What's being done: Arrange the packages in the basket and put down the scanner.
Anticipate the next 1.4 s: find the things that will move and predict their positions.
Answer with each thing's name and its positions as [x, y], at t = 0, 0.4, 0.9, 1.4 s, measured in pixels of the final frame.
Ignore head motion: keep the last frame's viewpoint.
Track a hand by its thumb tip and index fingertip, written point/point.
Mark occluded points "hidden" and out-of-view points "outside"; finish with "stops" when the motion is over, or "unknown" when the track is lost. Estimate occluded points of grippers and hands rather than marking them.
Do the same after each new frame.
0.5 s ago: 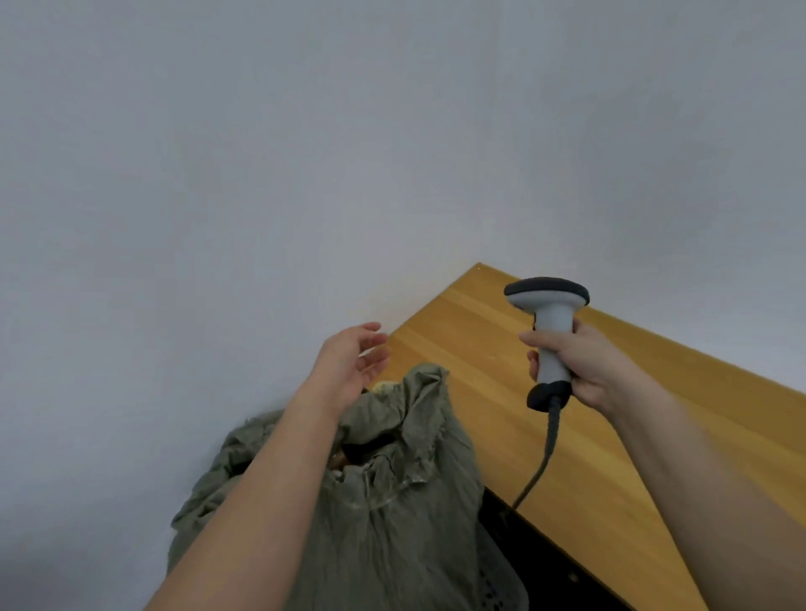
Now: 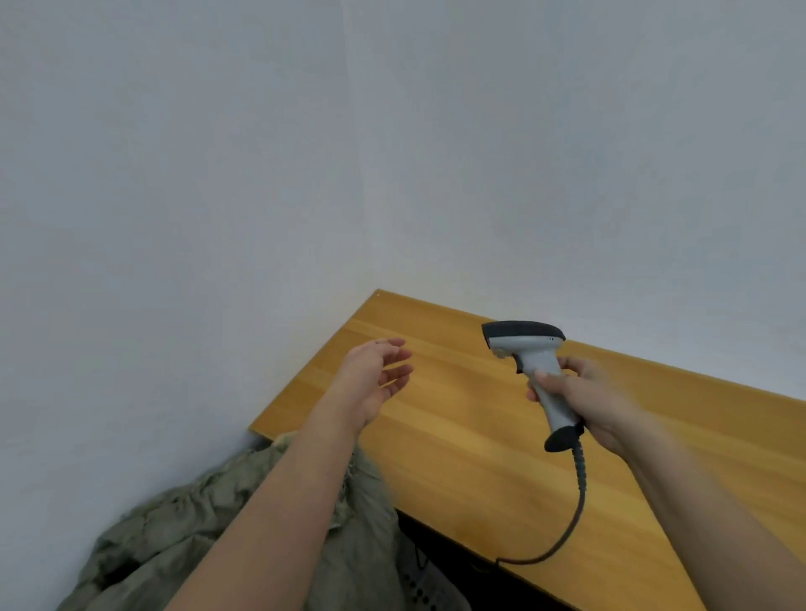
gray and black corded barcode scanner: [539, 367] [607, 401] [610, 434] [585, 441]
left hand: [393, 354]/[405, 345] [468, 358]/[479, 350] [510, 386]/[521, 378] [512, 389]/[521, 383]
right hand: [534, 371]/[535, 368] [595, 411]/[616, 398] [603, 439]/[613, 432] [576, 443]/[589, 441]

